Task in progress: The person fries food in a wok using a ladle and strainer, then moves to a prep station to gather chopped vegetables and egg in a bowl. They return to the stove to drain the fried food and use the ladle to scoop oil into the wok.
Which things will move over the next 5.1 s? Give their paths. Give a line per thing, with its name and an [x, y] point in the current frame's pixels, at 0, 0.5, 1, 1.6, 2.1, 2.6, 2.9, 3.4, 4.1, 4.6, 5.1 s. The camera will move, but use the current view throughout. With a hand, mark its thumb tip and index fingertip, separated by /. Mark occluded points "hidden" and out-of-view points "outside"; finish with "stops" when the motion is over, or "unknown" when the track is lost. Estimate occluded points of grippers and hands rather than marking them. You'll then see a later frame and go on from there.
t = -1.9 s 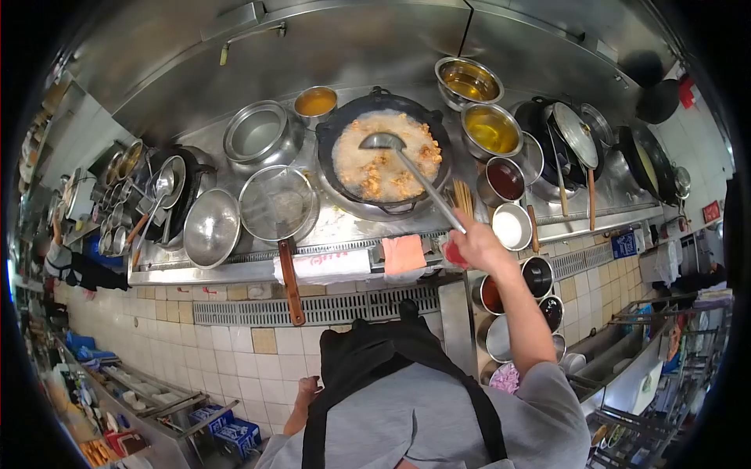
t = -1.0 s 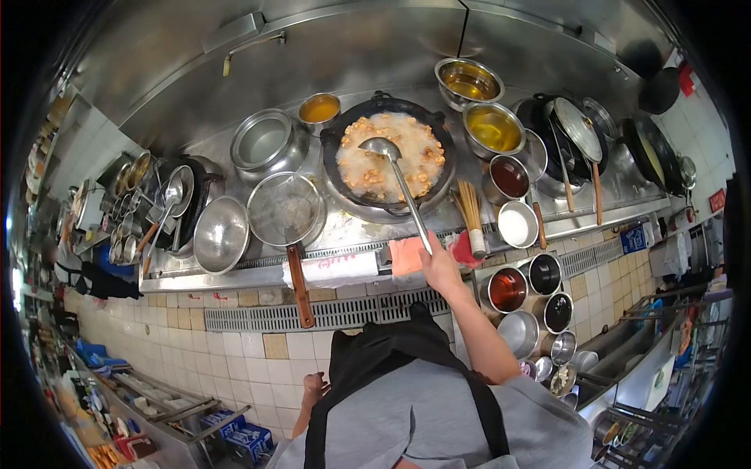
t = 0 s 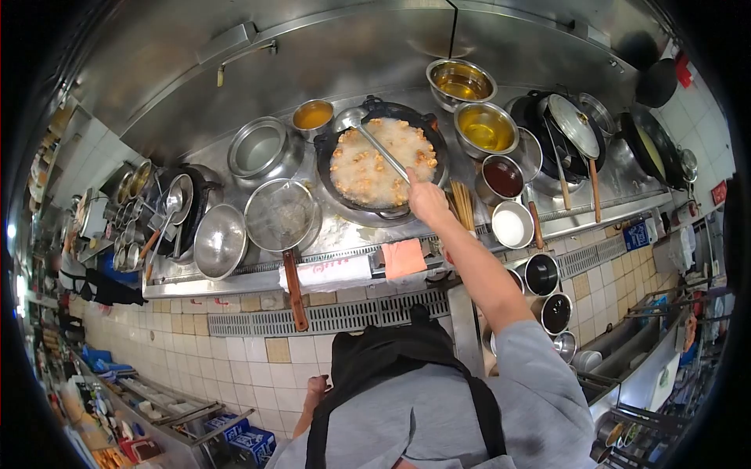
long steel ladle: [377, 145] [405, 173] [395, 175] [432, 174] [423, 176] [437, 164] [443, 155] [417, 152] [407, 153] [429, 164] [455, 191]
wooden-handled mesh strainer: [280, 217] [280, 217] [280, 217] [280, 217] [282, 217] [298, 164] [314, 123] [342, 126] [355, 109] [345, 115] [348, 134]
left hand: [326, 378]/[328, 375] [333, 391]/[329, 387] [315, 360]/[314, 360] [310, 365]/[309, 366] [305, 284]/[307, 285] [305, 253]/[295, 245] [319, 230]/[307, 218] [331, 213]/[325, 203] [332, 208]/[326, 195] [319, 212]/[310, 199] [324, 225]/[315, 210]
right hand: [412, 192]/[413, 172] [440, 217]/[443, 198] [426, 235]/[431, 215] [444, 227]/[453, 214] [440, 240]/[444, 226] [457, 229]/[457, 219] [459, 201]/[465, 186] [412, 194]/[419, 189] [406, 198]/[407, 192] [449, 229]/[456, 209] [507, 236]/[504, 217]

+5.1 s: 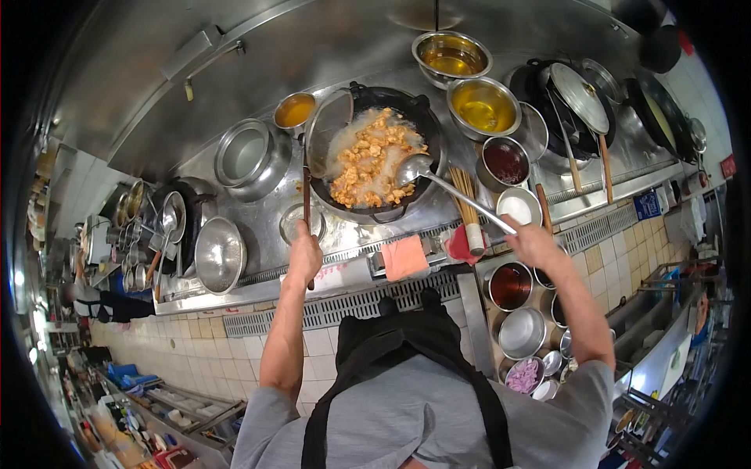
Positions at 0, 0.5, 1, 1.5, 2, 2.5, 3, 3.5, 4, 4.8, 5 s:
long steel ladle: [452, 190] [424, 180] [410, 145] [384, 147] [407, 155] [467, 193] [403, 196] [412, 151] [416, 150] [409, 135] [429, 149]
wooden-handled mesh strainer: [329, 135] [338, 124] [326, 119] [318, 108] [313, 120] [317, 140] [329, 145] [321, 107] [324, 128] [324, 104] [319, 106]
left hand: [312, 240]/[302, 224] [323, 233]/[312, 220] [313, 217]/[306, 206] [307, 220]/[303, 209] [299, 246]/[288, 227] [313, 249]/[303, 236] [346, 251]/[336, 243] [337, 234]/[330, 226] [328, 230]/[318, 221] [323, 236]/[307, 218] [316, 233]/[302, 217]
right hand: [511, 238]/[508, 216] [451, 242]/[454, 224] [413, 195]/[418, 196] [398, 197]/[402, 199] [432, 223]/[430, 208] [534, 235]/[524, 210] [433, 250]/[434, 227] [437, 220]/[439, 198] [418, 200]/[425, 194] [433, 200]/[435, 182] [466, 212]/[466, 190]

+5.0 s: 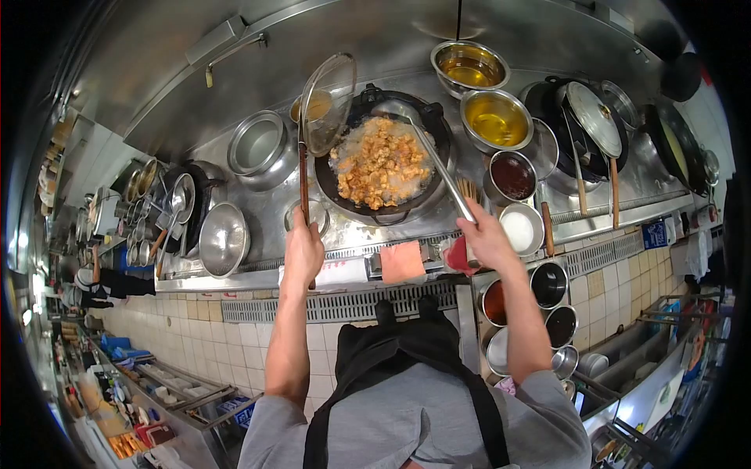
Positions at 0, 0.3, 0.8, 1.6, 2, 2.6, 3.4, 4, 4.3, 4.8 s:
long steel ladle: [433, 156] [455, 190] [402, 181] [413, 164] [412, 152] [406, 144] [416, 191] [410, 157] [401, 169] [397, 199]
wooden-handled mesh strainer: [329, 106] [330, 135] [328, 121] [337, 129] [337, 114] [313, 106] [332, 141] [313, 124] [272, 141] [270, 185]
left hand: [314, 227]/[303, 210] [315, 233]/[307, 222] [329, 226]/[323, 218] [341, 218]/[337, 212] [328, 224]/[323, 214] [323, 224]/[313, 211] [340, 238]/[334, 231] [324, 245]/[313, 231] [299, 252]/[285, 242] [296, 273]/[297, 272]
right hand: [463, 222]/[466, 200] [509, 240]/[509, 215] [426, 240]/[430, 221] [415, 204]/[413, 203] [424, 207]/[427, 193] [417, 203]/[424, 185] [439, 245]/[442, 234] [431, 220]/[437, 200] [429, 233]/[432, 212] [436, 276]/[438, 253]

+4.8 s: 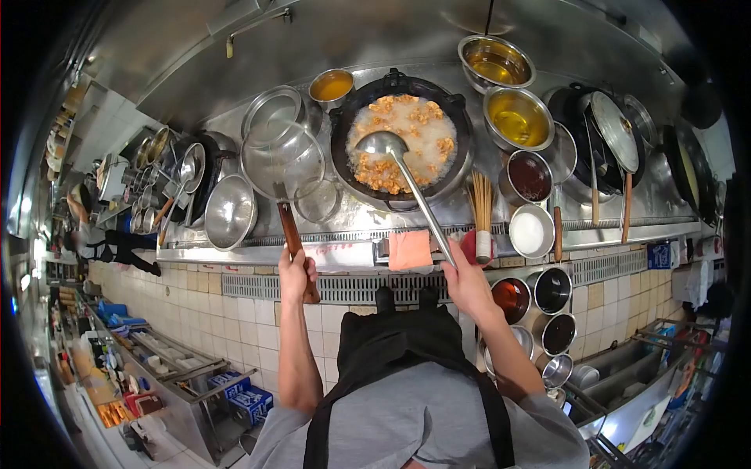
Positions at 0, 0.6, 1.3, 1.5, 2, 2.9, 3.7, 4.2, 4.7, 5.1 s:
long steel ladle: [413, 186] [411, 147] [312, 220] [310, 240] [318, 255] hidden hidden hidden hidden hidden
wooden-handled mesh strainer: [283, 161] [300, 195] [302, 190] [302, 190] [302, 190] hidden hidden hidden hidden hidden
left hand: [303, 251]/[304, 251] [303, 273]/[305, 279] [283, 308]/[284, 311] [277, 314]/[277, 316] [310, 327]/[306, 330] [326, 466]/[333, 463] outside outside outside outside
right hand: [446, 268]/[450, 245] [418, 203]/[429, 187] [315, 275]/[326, 255] [314, 294]/[323, 282] [311, 429]/[319, 426] outside outside outside outside outside

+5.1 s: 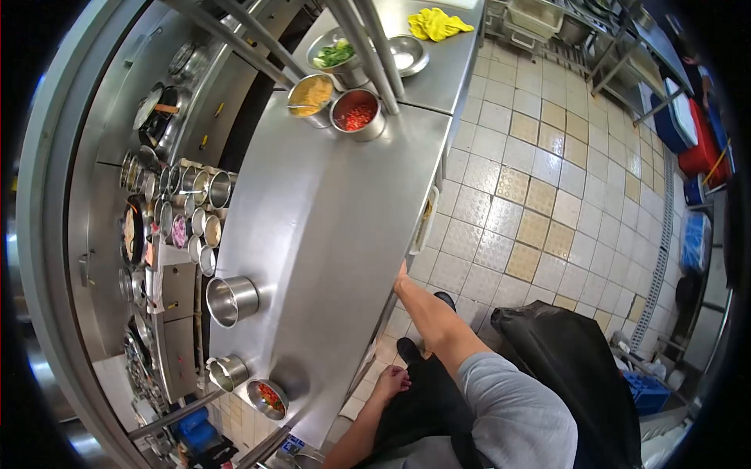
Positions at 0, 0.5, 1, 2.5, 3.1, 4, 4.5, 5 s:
white square plate: hidden hidden [402, 292] hidden hidden hidden [231, 338] [231, 338]
left hand: [406, 371]/[405, 370] [402, 368]/[403, 369] [403, 359]/[404, 359] outside outside [329, 464]/[330, 462] [312, 460]/[313, 458] [278, 443]/[280, 443]
right hand: [390, 246]/[376, 244] [383, 254]/[374, 253] [403, 288]/[404, 281] [242, 332]/[246, 336] [245, 332]/[249, 330] [264, 366]/[268, 352] [311, 457]/[313, 454] [365, 439]/[368, 437]

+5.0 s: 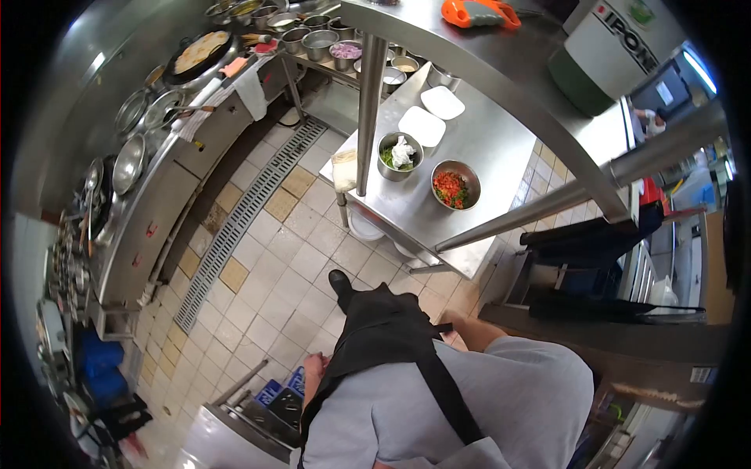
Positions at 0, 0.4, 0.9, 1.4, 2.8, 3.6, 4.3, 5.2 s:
steel bowl of chopped red and green peppers: [454, 185] [454, 185] [466, 186] [470, 191] [483, 203] [510, 176] [592, 127] [592, 81]
left hand: [321, 352]/[322, 353] [283, 346]/[281, 347] [250, 306]/[250, 306] [258, 345]/[257, 350] [456, 300]/[449, 297] [498, 184]/[492, 183] [583, 121]/[581, 119] [587, 80]/[586, 79]
right hand: [441, 333]/[443, 331] [465, 237]/[462, 245] [471, 207]/[466, 210] [472, 213]/[471, 215] [502, 288]/[497, 291] [547, 271]/[545, 271] [588, 188]/[585, 189] [608, 110]/[606, 111]

